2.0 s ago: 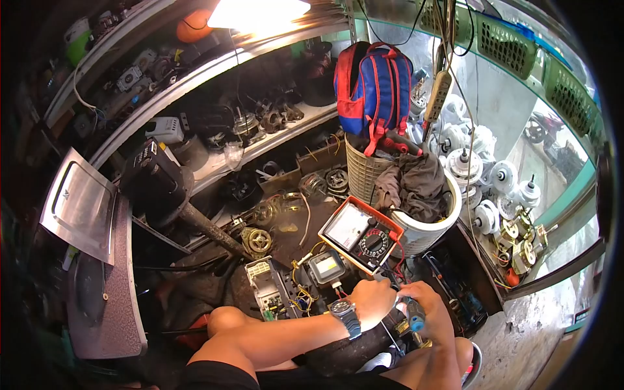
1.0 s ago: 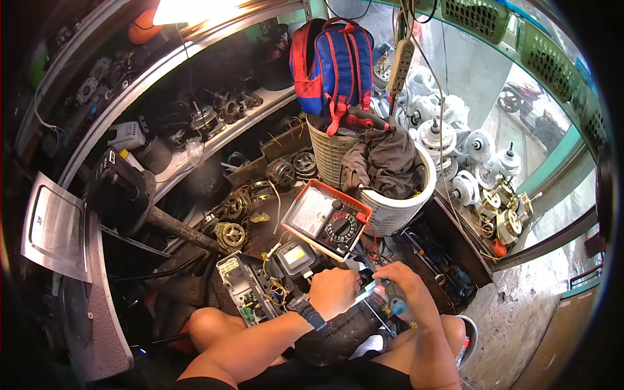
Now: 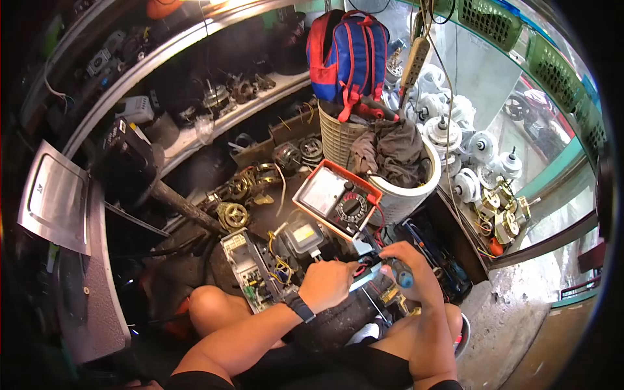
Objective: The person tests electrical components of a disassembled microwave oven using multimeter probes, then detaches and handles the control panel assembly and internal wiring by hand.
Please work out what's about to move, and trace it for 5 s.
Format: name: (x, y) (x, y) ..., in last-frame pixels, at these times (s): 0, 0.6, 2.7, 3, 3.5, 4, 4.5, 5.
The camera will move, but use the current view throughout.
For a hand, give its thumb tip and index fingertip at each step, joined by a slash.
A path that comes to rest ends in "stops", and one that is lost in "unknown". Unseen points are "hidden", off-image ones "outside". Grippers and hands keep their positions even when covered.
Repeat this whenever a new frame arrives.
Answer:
teal keypad mobile phone: hidden hidden hidden (228, 363) (226, 277) (242, 263) (238, 251) (264, 235)
teal-handled screwdriver: (399, 272) (476, 263) hidden hidden hidden hidden hidden hidden
left hand: (346, 277)/(354, 265) (345, 308)/(354, 284) (315, 368)/(328, 359) (245, 361)/(258, 312) (244, 304)/(247, 265) (258, 278)/(262, 251) (254, 267)/(248, 250) (277, 252)/(273, 236)
right hand: (384, 271)/(385, 256) (463, 260)/(468, 252) outside (245, 374)/(231, 343) (251, 322)/(256, 278) (250, 306)/(273, 262) (286, 291)/(302, 252) (266, 359)/(259, 346)

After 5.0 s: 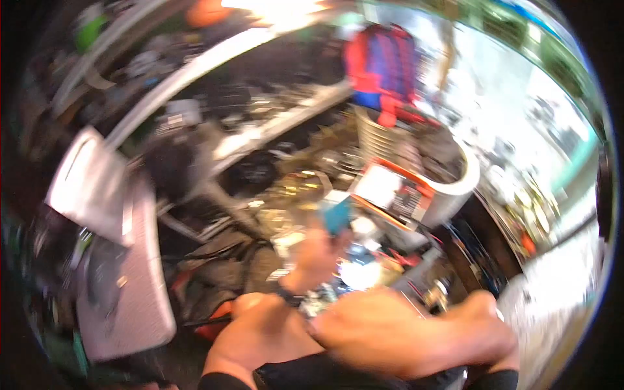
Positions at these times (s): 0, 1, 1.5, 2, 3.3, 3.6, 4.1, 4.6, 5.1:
teal keypad mobile phone: (335, 216) (414, 230) (404, 226) (408, 231) (405, 241) (397, 242) (411, 239) (414, 240) (411, 250)
left hand: (348, 232)/(344, 218) (399, 251)/(404, 225) (383, 240)/(392, 219) (400, 262)/(404, 214) (397, 269)/(401, 222) (392, 266)/(392, 224) (409, 270)/(404, 227) (411, 271)/(409, 223) (394, 271)/(404, 241)
right hand: (342, 339)/(334, 326) (407, 248)/(411, 227) (396, 244)/(403, 220) (396, 264)/(414, 197) (395, 268)/(412, 214) (392, 266)/(405, 217) (402, 270)/(411, 216) (405, 272)/(417, 213) (401, 279)/(409, 233)

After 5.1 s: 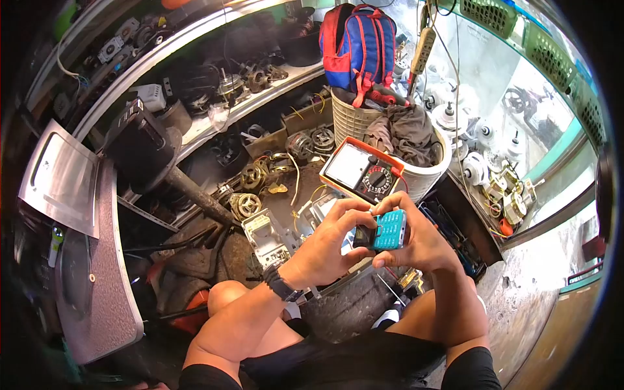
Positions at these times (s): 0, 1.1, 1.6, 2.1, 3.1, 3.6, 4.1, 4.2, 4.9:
teal keypad mobile phone: (382, 232) (376, 216) (362, 226) (343, 219) (94, 308) (110, 306) stops
left hand: (365, 254)/(374, 223) (371, 234)/(377, 209) (354, 237)/(366, 216) (348, 234)/(350, 212) (95, 326)/(86, 313) (124, 329)/(111, 306) (126, 333)/(108, 300) (127, 334)/(105, 299) outside
right hand: (373, 262)/(380, 214) (385, 224)/(376, 206) (389, 210)/(366, 211) (380, 225)/(372, 202) outside (368, 295)/(355, 285) (386, 273)/(378, 266) (389, 272)/(379, 266) (384, 279)/(372, 270)

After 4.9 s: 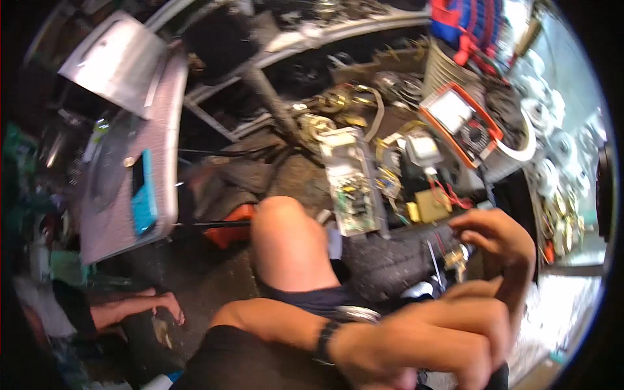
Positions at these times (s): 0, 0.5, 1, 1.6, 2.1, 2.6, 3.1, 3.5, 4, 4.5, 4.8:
left hand: outside (443, 286)/(448, 271) (372, 107)/(367, 104) (394, 138)/(388, 136) (387, 123)/(388, 125) (374, 130)/(378, 138) (379, 130)/(374, 132) (385, 134)/(382, 131) (392, 160)/(397, 145) (420, 137)/(414, 134) (417, 136)/(413, 133)
right hand: (464, 241)/(456, 226) (477, 245)/(469, 233) (467, 239)/(456, 232) (475, 226)/(457, 219) (478, 224)/(459, 215) (475, 217)/(455, 209) (512, 191)/(506, 193) (506, 182)/(506, 179) (514, 192)/(515, 189) (504, 181)/(506, 173) (488, 205)/(484, 189)

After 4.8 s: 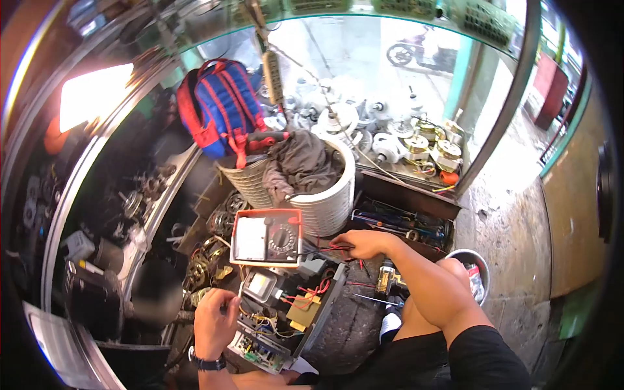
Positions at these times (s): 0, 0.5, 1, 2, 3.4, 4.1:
red multimeter probe: (337, 247) (347, 236) (387, 296) (387, 375) outside (234, 334)
black multimeter probe: hidden (358, 245) (365, 279) (372, 334) outside (222, 332)
left hand: (237, 300)/(233, 301) (249, 298)/(244, 296) (382, 304)/(363, 275) (343, 313)/(380, 297) outside (217, 321)/(215, 317)
right hand: (350, 252)/(338, 243) (357, 236)/(360, 236) (347, 275)/(345, 269) (386, 343)/(383, 353) outside (264, 284)/(254, 224)

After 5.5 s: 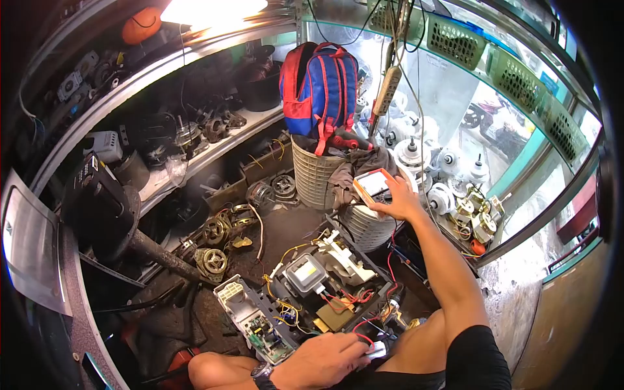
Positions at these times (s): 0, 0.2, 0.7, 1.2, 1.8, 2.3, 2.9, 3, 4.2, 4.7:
open microwave oven chassis: (304, 297) (304, 297) (304, 297) (309, 298) (327, 315) (335, 323) (334, 317) (333, 319) (340, 318) (340, 318)
red multimeter probe: (359, 338) (335, 303) (349, 306) (354, 253) (372, 282) (385, 295) (409, 268) (421, 253) (342, 271) (337, 275)
black multimeter probe: (351, 346) (335, 314) (349, 310) (371, 248) (378, 298) (395, 306) (423, 274) (437, 259) hidden hidden
left hand: (365, 359)/(367, 351) (350, 332)/(358, 314) (343, 322)/(351, 302) (256, 275)/(251, 273) (275, 310)/(271, 300) (290, 332)/(288, 315) (297, 331)/(296, 323) (295, 329)/(294, 322) (338, 283)/(332, 284) (331, 285)/(325, 284)
right hand: (373, 210)/(388, 182) (376, 269)/(369, 240) (347, 318)/(332, 296) (366, 245)/(365, 249) (386, 279)/(389, 276) (401, 289)/(402, 288) (421, 259)/(417, 268) (435, 244)/(432, 254) (393, 204)/(394, 197) (385, 198)/(391, 195)

